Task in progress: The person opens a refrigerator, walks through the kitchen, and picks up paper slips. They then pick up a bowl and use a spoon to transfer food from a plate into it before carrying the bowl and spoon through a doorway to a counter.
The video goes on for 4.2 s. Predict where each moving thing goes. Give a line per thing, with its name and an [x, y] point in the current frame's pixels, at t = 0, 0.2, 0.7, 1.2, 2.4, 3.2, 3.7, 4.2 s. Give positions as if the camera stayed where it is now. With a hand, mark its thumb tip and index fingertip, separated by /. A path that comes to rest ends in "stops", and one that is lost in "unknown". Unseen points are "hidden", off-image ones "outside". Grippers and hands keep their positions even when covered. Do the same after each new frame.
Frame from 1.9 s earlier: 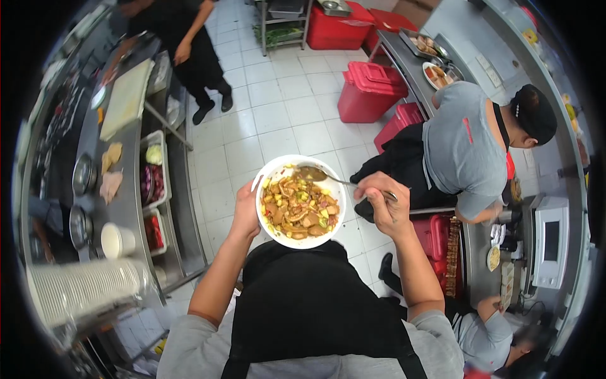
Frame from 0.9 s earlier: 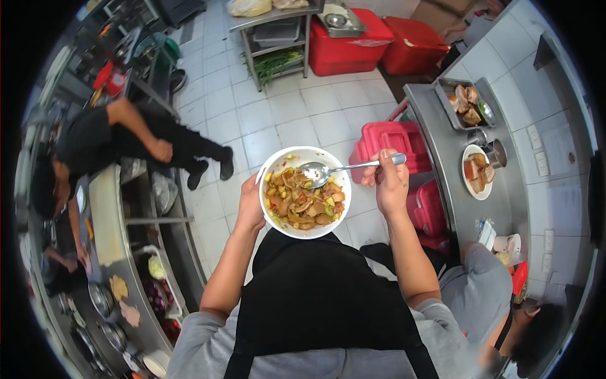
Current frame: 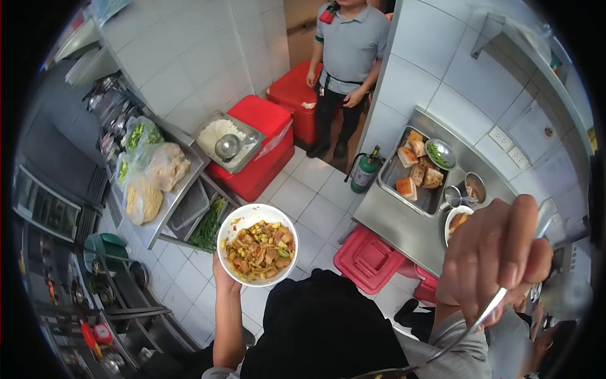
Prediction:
white bowl of food with saucer: [258, 245] [256, 209] [319, 139] [379, 120] [349, 82] [349, 70] [370, 64] [384, 67]
metal spoon: [469, 332] [470, 176] [422, 162] [455, 195] [417, 126] [365, 59] [391, 56] [416, 69]
left hand: [224, 244]/[232, 234] [225, 202]/[235, 195] [299, 122]/[307, 122] [362, 105]/[367, 106] [338, 77]/[339, 76] [338, 65]/[341, 64] [362, 57]/[364, 59] [381, 59]/[384, 63]
right hand: [542, 231]/[510, 265] [505, 96]/[484, 129] [470, 147]/[457, 149] [494, 196]/[484, 194] [446, 125]/[439, 123] [380, 59]/[377, 61] [400, 57]/[397, 58] [423, 72]/[420, 73]

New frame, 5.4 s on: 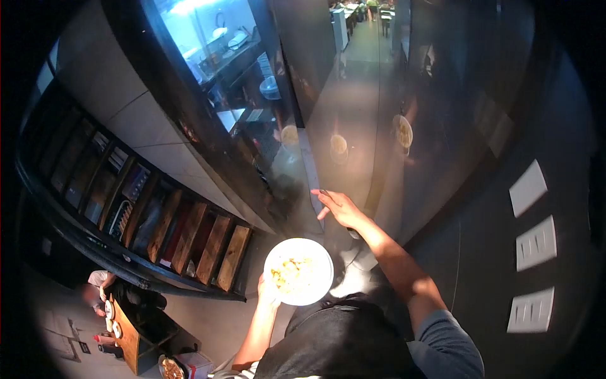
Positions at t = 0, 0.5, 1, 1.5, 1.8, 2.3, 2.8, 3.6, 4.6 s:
white bowl of food with saucer: [298, 271] [337, 172] [326, 212] [287, 212] [279, 212] [269, 213] [268, 208] stops
metal spoon: hidden [394, 145] [458, 213] [458, 202] [450, 197] [438, 187] [421, 182] [313, 186] [353, 143]
left hand: [269, 264]/[280, 259] [317, 195]/[323, 191] [305, 212]/[312, 206] [276, 222]/[275, 219] [270, 226]/[267, 222] [262, 231]/[259, 227] [279, 238]/[279, 234] [387, 279]/[388, 278] [389, 258]/[390, 258]
right hand: [323, 196]/[317, 194] [393, 145]/[391, 141] [460, 185]/[453, 184] [460, 180]/[452, 180] [450, 174]/[444, 178] [439, 168]/[433, 172] [423, 168]/[419, 174] [322, 176]/[311, 179] [359, 141]/[355, 142]

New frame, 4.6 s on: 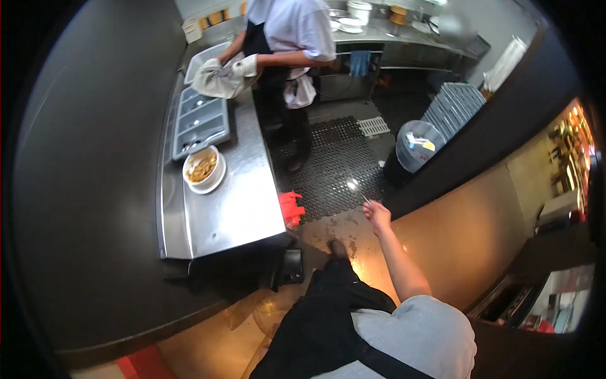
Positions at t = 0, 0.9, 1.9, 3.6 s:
metal spoon: [363, 195] [396, 131] outside hidden
left hand: [277, 338]/[280, 339] [320, 190]/[322, 194] [351, 141]/[348, 148] [410, 280]/[410, 277]
right hand: [371, 200]/[367, 198] [398, 133]/[395, 133] outside [360, 340]/[363, 339]

